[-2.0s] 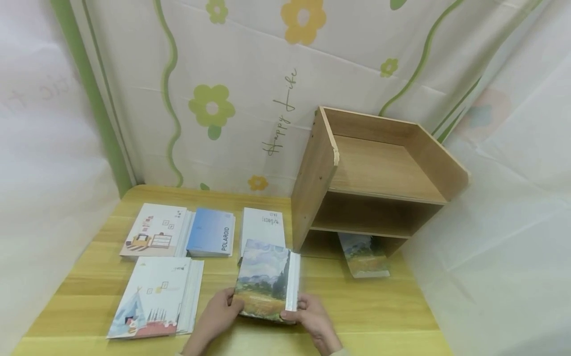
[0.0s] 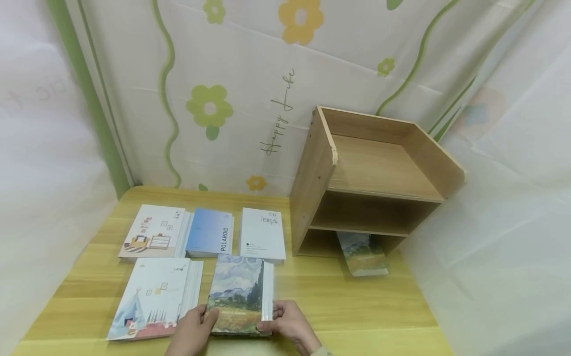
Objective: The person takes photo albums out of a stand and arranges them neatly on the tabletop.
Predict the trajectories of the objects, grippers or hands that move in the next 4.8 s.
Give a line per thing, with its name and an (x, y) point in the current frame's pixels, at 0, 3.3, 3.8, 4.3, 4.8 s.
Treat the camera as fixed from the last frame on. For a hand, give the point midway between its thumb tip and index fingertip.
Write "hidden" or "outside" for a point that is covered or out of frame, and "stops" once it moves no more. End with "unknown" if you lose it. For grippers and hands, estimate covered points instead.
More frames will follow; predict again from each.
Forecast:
right hand: (259, 328) (262, 321) (268, 311) (289, 302) (319, 292)

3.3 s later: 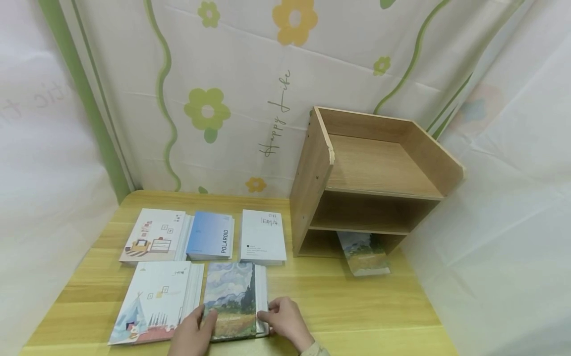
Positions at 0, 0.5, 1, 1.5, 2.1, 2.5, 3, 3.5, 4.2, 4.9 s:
right hand: (263, 322) (269, 312) (289, 303) (320, 293) (343, 286) (361, 283) (390, 281) (403, 269) (398, 261) (393, 259)

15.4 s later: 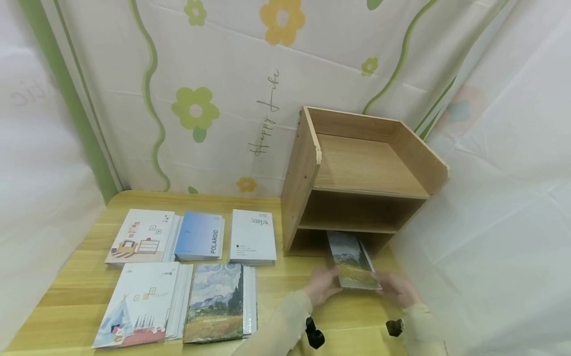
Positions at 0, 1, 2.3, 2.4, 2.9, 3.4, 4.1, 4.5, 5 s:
landscape painting photo album: (353, 260) (351, 261) (353, 263) (353, 263) (351, 265) (349, 266) (348, 270) (345, 271) (339, 272)
left hand: (331, 271) (333, 273) (342, 277) (343, 279) (339, 286) (336, 288) (332, 292) (328, 293) (325, 294)
right hand: (375, 279) (372, 283) (374, 283) (374, 283) (371, 285) (371, 287) (369, 292) (366, 294) (359, 296)

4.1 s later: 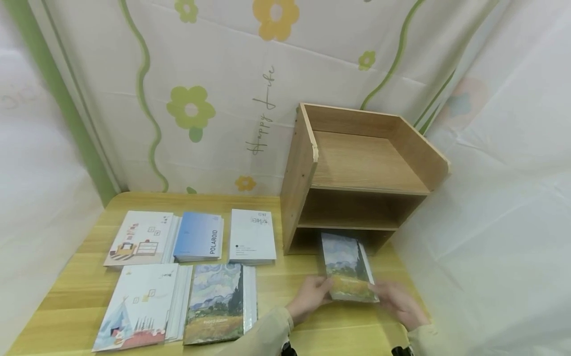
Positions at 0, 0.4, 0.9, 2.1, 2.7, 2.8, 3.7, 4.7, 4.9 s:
landscape painting photo album: (349, 268) (345, 269) (340, 270) (329, 278) (324, 281) (324, 281) (318, 284) (309, 283) (308, 284)
left hand: (333, 290) (329, 292) (325, 293) (313, 301) (306, 306) (307, 306) (301, 309) (288, 308) (286, 310)
right hand: (370, 290) (367, 292) (360, 295) (349, 302) (346, 302) (345, 302) (342, 300) (334, 301) (333, 303)

